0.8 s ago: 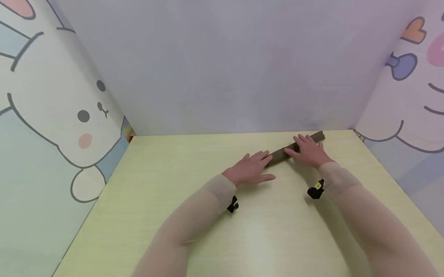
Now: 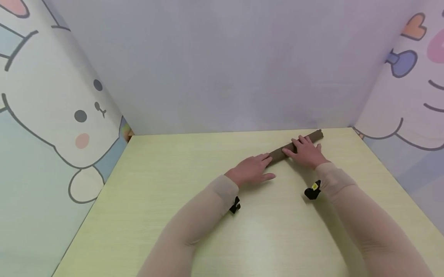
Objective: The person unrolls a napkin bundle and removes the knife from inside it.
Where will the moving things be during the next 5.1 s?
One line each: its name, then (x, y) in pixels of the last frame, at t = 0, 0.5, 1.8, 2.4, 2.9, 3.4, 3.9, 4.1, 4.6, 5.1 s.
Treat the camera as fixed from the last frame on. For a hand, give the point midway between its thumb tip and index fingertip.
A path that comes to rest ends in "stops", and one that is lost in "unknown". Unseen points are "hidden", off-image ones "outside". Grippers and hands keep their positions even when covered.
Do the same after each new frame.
brown rolled cloth napkin: (289, 148) (281, 153) (251, 169) (243, 176) (241, 176) (241, 177) (239, 177) stops
left hand: (276, 168) (267, 175) (239, 210) (238, 225) (230, 205) (233, 203) (235, 206) (236, 207) (236, 208) (239, 196)

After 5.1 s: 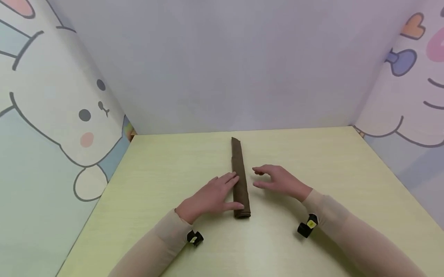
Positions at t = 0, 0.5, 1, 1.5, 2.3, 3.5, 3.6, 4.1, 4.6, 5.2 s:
right hand: (254, 178) (254, 190) (248, 198) (247, 199) (245, 196) (246, 194) (248, 195) (249, 199) stops

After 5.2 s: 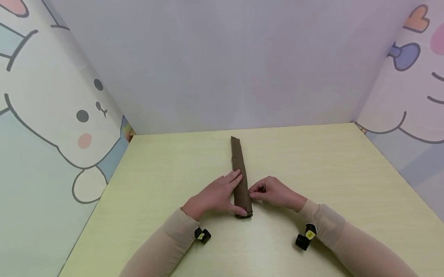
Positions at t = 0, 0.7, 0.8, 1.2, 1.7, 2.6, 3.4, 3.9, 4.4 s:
right hand: (250, 199) (251, 197) (251, 197) (255, 199) (262, 205) (244, 210) (237, 202) stops

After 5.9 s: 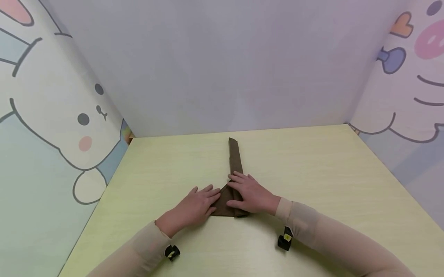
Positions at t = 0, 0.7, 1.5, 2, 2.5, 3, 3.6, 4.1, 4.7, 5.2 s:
left hand: (218, 205) (216, 206) (212, 206) (208, 207) (205, 207) (201, 209) (197, 208) (211, 202) (220, 201) (220, 201)

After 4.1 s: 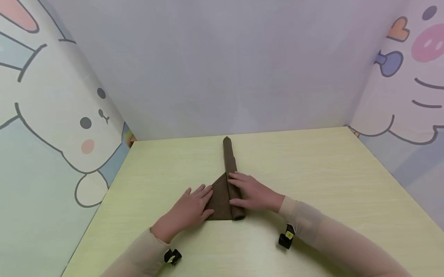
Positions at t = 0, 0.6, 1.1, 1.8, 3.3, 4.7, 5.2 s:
left hand: (212, 204) (221, 203) stops
right hand: (229, 193) (226, 191) (231, 189) (238, 187) unknown

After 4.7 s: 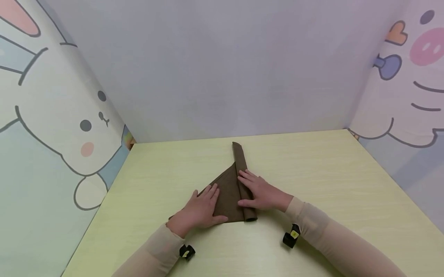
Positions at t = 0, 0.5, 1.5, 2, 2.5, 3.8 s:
brown rolled cloth napkin: hidden (227, 192) (223, 192) (221, 192) (221, 192) (218, 192)

